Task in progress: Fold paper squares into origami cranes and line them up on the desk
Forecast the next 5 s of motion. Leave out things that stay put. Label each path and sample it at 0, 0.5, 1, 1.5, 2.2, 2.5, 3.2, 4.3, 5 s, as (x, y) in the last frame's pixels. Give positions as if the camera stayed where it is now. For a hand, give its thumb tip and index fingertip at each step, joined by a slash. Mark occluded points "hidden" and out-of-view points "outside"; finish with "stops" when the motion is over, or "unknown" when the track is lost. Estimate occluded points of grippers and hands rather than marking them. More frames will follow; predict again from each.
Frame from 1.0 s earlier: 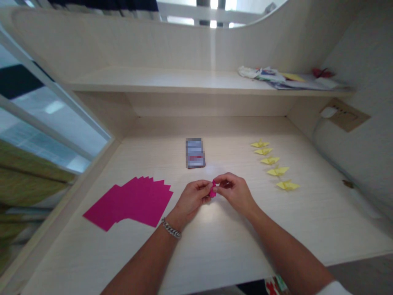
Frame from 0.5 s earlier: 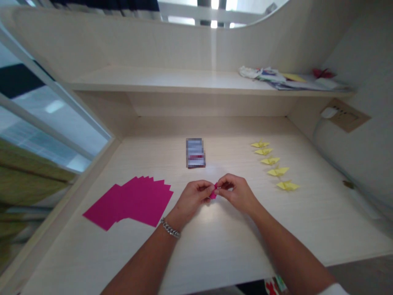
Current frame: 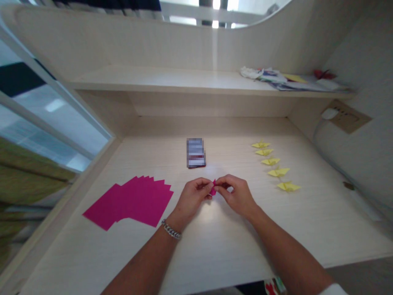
pink origami crane: (214, 188) (214, 187) (213, 185) (214, 185) (213, 184) (212, 185) (216, 185) (214, 184) (216, 181)
left hand: (215, 185)/(215, 188) (215, 186)/(216, 184) (214, 185)/(214, 182) (215, 185)/(216, 183) (213, 183)/(213, 182) (214, 183)/(214, 187) (214, 185)/(210, 179) (212, 180)/(208, 181) (213, 182)/(211, 178)
right hand: (218, 188)/(216, 187) (219, 188)/(215, 187) (217, 186)/(214, 184) (217, 186)/(217, 183) (218, 184)/(217, 182) (217, 184)/(218, 177) (218, 182)/(218, 186) (220, 180)/(218, 183) (219, 181)/(224, 172)

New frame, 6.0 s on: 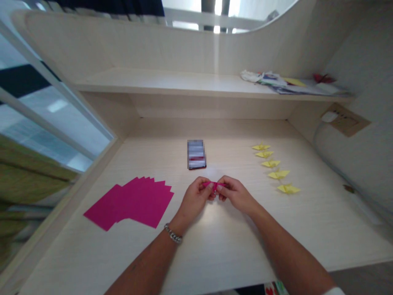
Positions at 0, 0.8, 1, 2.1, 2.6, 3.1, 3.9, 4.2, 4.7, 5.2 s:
pink origami crane: (215, 186) (216, 187) (215, 188) (214, 180) (213, 179) (213, 176) (217, 175) (223, 170) (228, 168) (237, 161)
left hand: (214, 185)/(213, 187) (216, 185)/(215, 192) (216, 185)/(215, 194) (208, 181)/(209, 187) (208, 181)/(208, 186) (209, 180)/(209, 186) (211, 182)/(210, 188) (205, 178)/(206, 185) (213, 183)/(213, 188) (218, 190)/(218, 190)
right hand: (216, 188)/(218, 191) (216, 184)/(218, 190) (216, 186)/(219, 191) (222, 179)/(221, 186) (225, 175)/(224, 181) (216, 186)/(221, 180) (222, 178)/(221, 179) (228, 174)/(227, 175) (232, 171)/(231, 171) (241, 164)/(239, 163)

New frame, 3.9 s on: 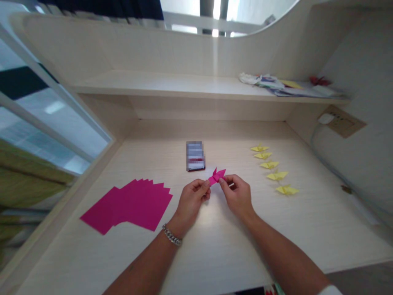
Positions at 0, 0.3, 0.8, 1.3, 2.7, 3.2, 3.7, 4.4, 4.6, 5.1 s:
pink origami crane: (216, 177) (223, 172) (227, 169) (237, 163) (277, 147) stops
left hand: (210, 184)/(209, 190) (205, 180)/(205, 187) (213, 185)/(212, 190) (217, 192)/(217, 192) unknown
right hand: (222, 180)/(221, 181) (228, 176)/(227, 177) (232, 173)/(230, 172) (241, 166)/(238, 164) (280, 149)/(279, 148) (278, 149)/(278, 148) (286, 147)/(285, 145) (233, 181)/(232, 180) stops

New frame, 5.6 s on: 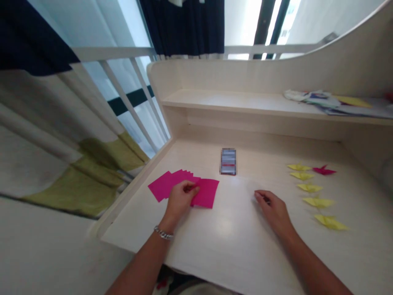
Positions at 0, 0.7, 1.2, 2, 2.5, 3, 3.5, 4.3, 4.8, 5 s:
pink paper square: (205, 193) (244, 205) (246, 204) (245, 197) (246, 196) (247, 210) (243, 195) (242, 205) stops
left hand: (199, 188)/(197, 188) (234, 198)/(233, 200) (244, 215)/(247, 208) (242, 196)/(239, 199) (252, 185)/(251, 189) (257, 199)/(256, 209) (248, 184)/(250, 186) (248, 195)/(253, 194) stops
right hand: (257, 196)/(255, 193) (256, 196)/(257, 199) (258, 208)/(256, 201) (255, 200)/(257, 203) (260, 198)/(256, 199) (261, 199)/(255, 198) (259, 190)/(256, 189) (253, 191)/(251, 188) stops

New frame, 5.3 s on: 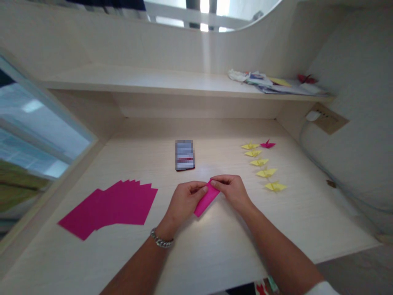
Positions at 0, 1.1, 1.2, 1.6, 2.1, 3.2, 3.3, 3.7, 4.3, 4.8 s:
pink paper square: (206, 199) (203, 194) (202, 195) (205, 197) (205, 196) (206, 197) (206, 197) (206, 198) (205, 193) (203, 190)
left hand: (208, 188)/(212, 186) (203, 181)/(206, 181) (203, 182)/(205, 181) (206, 184)/(208, 183) (207, 184)/(208, 182) (207, 184)/(209, 183) (207, 184)/(210, 183) (207, 185)/(210, 183) (204, 181)/(206, 181) (202, 179)/(203, 178)
right hand: (211, 183)/(210, 179) (206, 178)/(204, 176) (206, 178)/(204, 177) (209, 180)/(205, 178) (210, 180)/(206, 178) (209, 181)/(206, 178) (209, 181)/(207, 178) (209, 181)/(207, 179) (210, 178)/(212, 175) (210, 175)/(210, 178)

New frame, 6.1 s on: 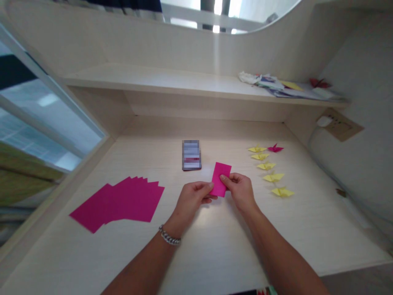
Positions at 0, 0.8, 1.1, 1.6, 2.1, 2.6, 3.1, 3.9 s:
pink paper square: (220, 179) (217, 179) (217, 179) (217, 178) (217, 179) (216, 179) (214, 177) (199, 188)
left hand: (214, 184)/(217, 190) (212, 184)/(215, 188) (211, 182)/(215, 187) (211, 182)/(215, 187) (214, 185)/(216, 189) (213, 186)/(213, 190) (213, 184)/(212, 187) (211, 186)/(207, 184)
right hand: (221, 177)/(221, 180) (215, 182)/(214, 185) (215, 182)/(214, 184) (215, 183)/(214, 183) (215, 182)/(216, 186) (214, 184)/(215, 186) (217, 178)/(217, 188) (208, 195)/(210, 199)

